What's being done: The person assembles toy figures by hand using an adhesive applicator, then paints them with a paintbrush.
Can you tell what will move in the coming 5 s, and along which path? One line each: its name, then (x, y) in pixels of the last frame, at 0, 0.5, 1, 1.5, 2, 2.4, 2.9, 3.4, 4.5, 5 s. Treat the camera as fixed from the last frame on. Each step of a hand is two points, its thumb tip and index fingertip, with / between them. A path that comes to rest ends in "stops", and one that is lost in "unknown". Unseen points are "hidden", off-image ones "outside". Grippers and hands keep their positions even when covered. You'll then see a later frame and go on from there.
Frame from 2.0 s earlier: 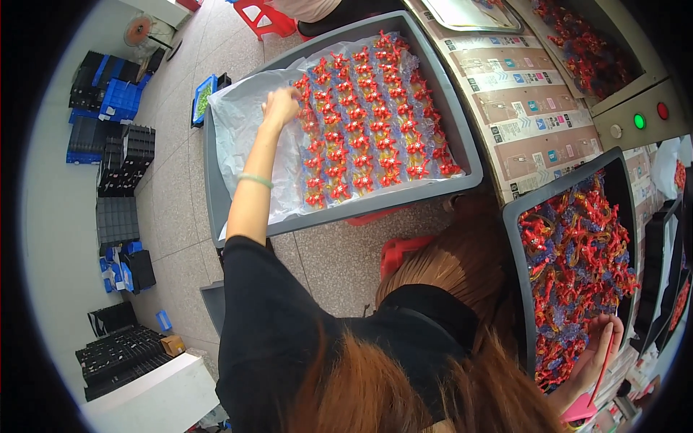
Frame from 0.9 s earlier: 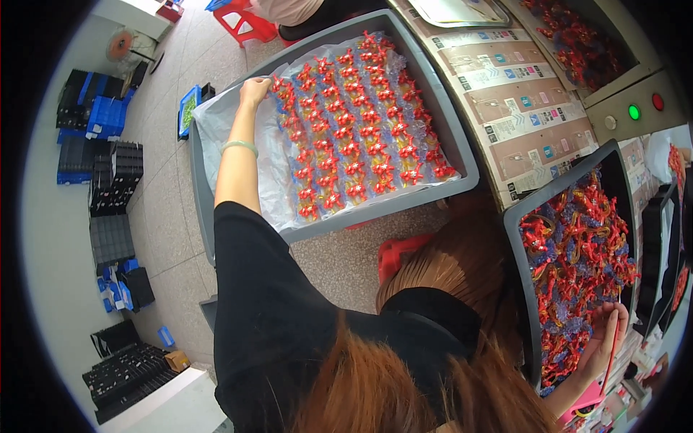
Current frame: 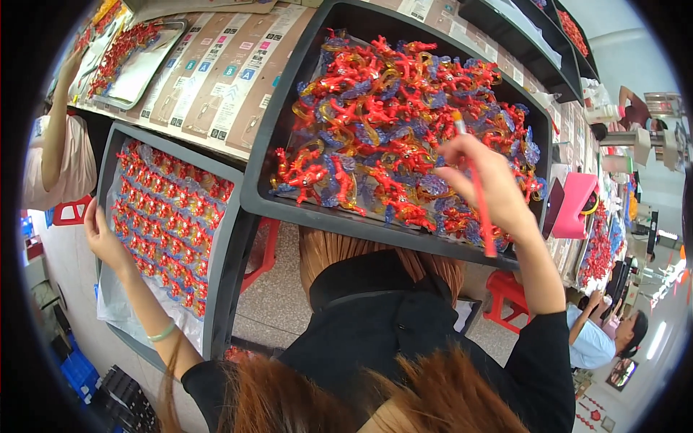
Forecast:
red-handled paintbrush: (476, 184) (511, 215) (514, 206) (543, 223) (547, 233) (534, 235) (529, 234) (534, 238) (546, 116) (580, 209)
white glue bottle: hidden (558, 110) (558, 110) (558, 110) (558, 110) (558, 110) (558, 110) (558, 110) (536, 101) (566, 189)
red toy figure with blue base: hidden (457, 227) (492, 214) (493, 204) (500, 209) (504, 203) (500, 205) (504, 205) (457, 155) (469, 156)
left hand: (102, 205)/(100, 197) (412, 170)/(423, 155) (492, 206)/(486, 184) (482, 195)/(479, 179) (491, 198)/(489, 178) (483, 195)/(485, 179) (489, 204)/(491, 189) (491, 208)/(490, 194) (450, 160)/(454, 145) (462, 161)/(457, 150)
right hand: (448, 166)/(454, 155) (481, 213)/(486, 207) (496, 188)/(506, 183) (510, 206)/(525, 202) (514, 219)/(534, 214) (494, 233)/(515, 189) (492, 233)/(511, 190) (498, 232)/(512, 190) (534, 100)/(548, 102) (571, 198)/(557, 167)

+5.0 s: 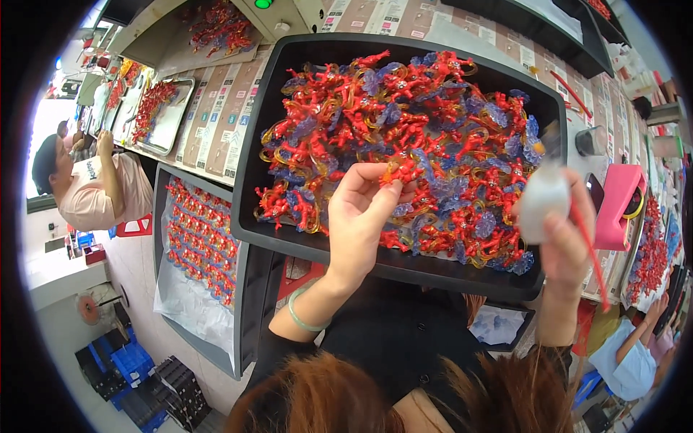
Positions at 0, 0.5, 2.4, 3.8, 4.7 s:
red-handled paintbrush: (579, 225) (549, 272) (578, 100) (487, 256) (487, 255)
white glue bottle: (544, 200) (502, 231) (580, 84) (547, 82) (547, 82)
red toy figure with blue base: (407, 174) (407, 180) (402, 181) (440, 207) (436, 199)
left hand: (395, 182)/(393, 169) (397, 192)/(391, 177) (389, 190)/(382, 174) (423, 209)/(418, 201) (420, 203)/(417, 195)
right hand: (558, 212)/(547, 166) (482, 254)/(532, 216) (577, 83)/(595, 89) (446, 229)/(455, 184) (445, 224)/(450, 181)

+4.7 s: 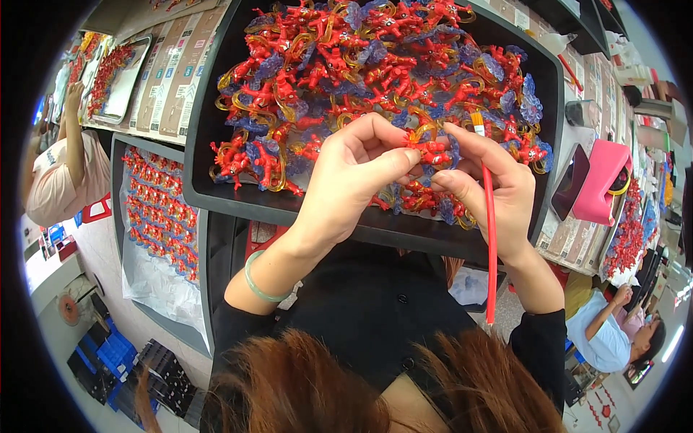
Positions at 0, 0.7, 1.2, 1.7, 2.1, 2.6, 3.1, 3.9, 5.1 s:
red-handled paintbrush: (491, 216) (505, 233) (503, 240) (495, 229) (492, 227) (491, 225) (490, 223) (489, 222) (498, 251)
red toy figure with blue base: (431, 148) (452, 200) (451, 195) (440, 164) (438, 161) (438, 159) (436, 157) (439, 157) (457, 191)
left hand: (413, 152)/(407, 143) (418, 206)/(429, 187) (424, 204)/(423, 187) (417, 166)/(412, 153) (416, 163)/(411, 151) stops
right hand: (441, 178)/(447, 129) (447, 217)/(478, 175) (445, 220)/(479, 175) (441, 196)/(462, 138) (440, 191)/(459, 136) (440, 189)/(459, 135) (440, 188)/(458, 133) (441, 187)/(459, 134) (457, 227)/(465, 209)

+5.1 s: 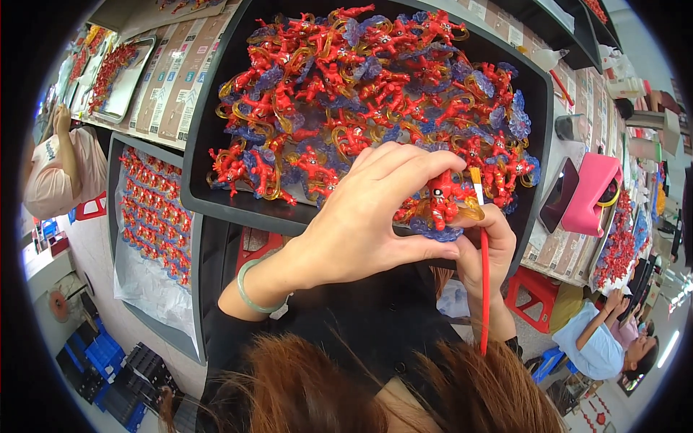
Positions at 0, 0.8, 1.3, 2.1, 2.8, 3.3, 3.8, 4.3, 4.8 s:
red-handled paintbrush: (484, 260) (477, 252) (558, 227) (542, 202) (519, 223) (532, 230) (565, 229) (510, 196) (501, 182)
red toy figure with blue base: (445, 202) (453, 174) (439, 180) (394, 217) (392, 232) (400, 248) (401, 249) (370, 198) (378, 210)
red toy figure with blue base: hidden hidden hidden (467, 190) (439, 198) (439, 171) (436, 175) (376, 137) (378, 140)
left hand: (441, 252)/(454, 160) (447, 244)/(451, 148) (439, 216)/(446, 150) (425, 215)/(448, 182) (423, 184)/(433, 159) (440, 222)/(445, 155) (433, 227)/(445, 141) (375, 154)/(404, 124) (396, 160)/(418, 142)
right hand: (445, 237)/(453, 220) (459, 220)/(459, 202) (523, 203)/(499, 187) (496, 168)/(502, 170) (469, 198)/(463, 191) (522, 208)/(491, 158) (519, 199)/(515, 204) (501, 186)/(509, 174) (514, 166)/(519, 165)

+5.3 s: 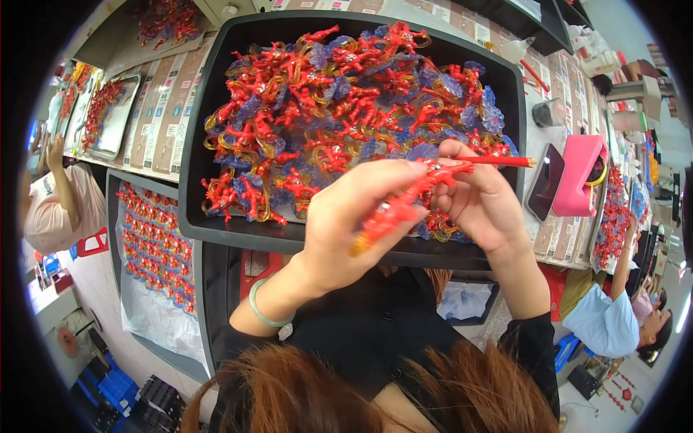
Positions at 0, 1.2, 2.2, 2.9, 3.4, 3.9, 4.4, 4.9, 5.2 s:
red-handled paintbrush: (482, 160) (498, 233) (531, 199) (491, 199) (510, 195) (506, 202) (461, 231) (538, 202) (544, 194)
red toy figure with blue base: (379, 224) (367, 226) (383, 235) (356, 214) (371, 233) (369, 237) (391, 239) (375, 229) (373, 231)
red toy figure with blue base: hidden (338, 161) (359, 170) (335, 144) (344, 162) (352, 166) (369, 172) (344, 162) (342, 171)
red toy figure with blue base: (439, 175) (419, 188) (416, 197) (412, 184) (431, 173) (430, 193) (435, 167) (415, 165) (409, 173)
left hand: (413, 211)/(414, 170) (387, 181)/(388, 162) (397, 196)/(398, 182) (368, 167)/(382, 160) (390, 189)/(389, 169) (396, 194)/(399, 185) (411, 201)/(416, 176) (391, 181)/(397, 161) (392, 192)/(395, 166)
right hand: (458, 159)/(448, 151) (459, 180)/(441, 164) (437, 189)/(446, 189) (445, 194)/(436, 166) (464, 176)/(456, 144) (458, 191)/(444, 158) (422, 199)/(441, 190) (485, 192)/(486, 171) (463, 179)/(463, 188)

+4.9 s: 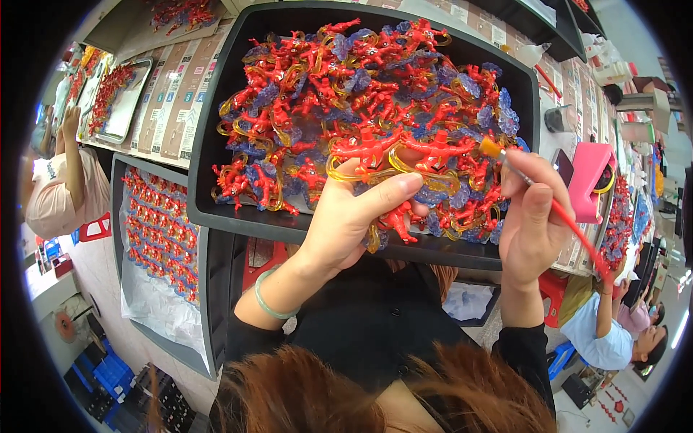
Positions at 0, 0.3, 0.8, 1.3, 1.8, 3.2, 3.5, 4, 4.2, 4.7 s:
red-handled paintbrush: (554, 204) (561, 196) (533, 178) (504, 209) (540, 92) (535, 89) (529, 97) (532, 106) (563, 144) (331, 195)
red toy figure with blue base: (392, 223) (389, 224) (385, 225) (370, 228) (186, 347) (205, 314) (205, 314) (205, 314) (205, 314) hidden
red toy figure with blue base: (364, 154) (361, 162) (366, 156) (200, 298) (159, 343) (171, 313) (174, 303) (179, 300) (179, 300) hidden
red toy figure with blue base: (434, 160) (427, 168) (429, 168) (417, 196) (183, 319) (200, 302) (200, 302) (200, 302) (200, 302) hidden
left hand: (412, 175)/(417, 155) (412, 186)/(414, 160) (411, 182)/(414, 161) (371, 184)/(401, 203) (176, 329)/(176, 323) (163, 301)/(171, 294) (187, 300)/(178, 299) (176, 295)/(180, 293) (182, 291)/(184, 288) (159, 242)/(158, 229)
right hand: (504, 191)/(506, 170) (483, 176)/(483, 185) (476, 142)/(464, 132) (448, 203)/(445, 190) (495, 57)/(475, 47) (484, 61)/(464, 50) (492, 72)/(475, 67) (501, 83)/(484, 74) (516, 94)/(497, 82) (317, 184)/(323, 162)

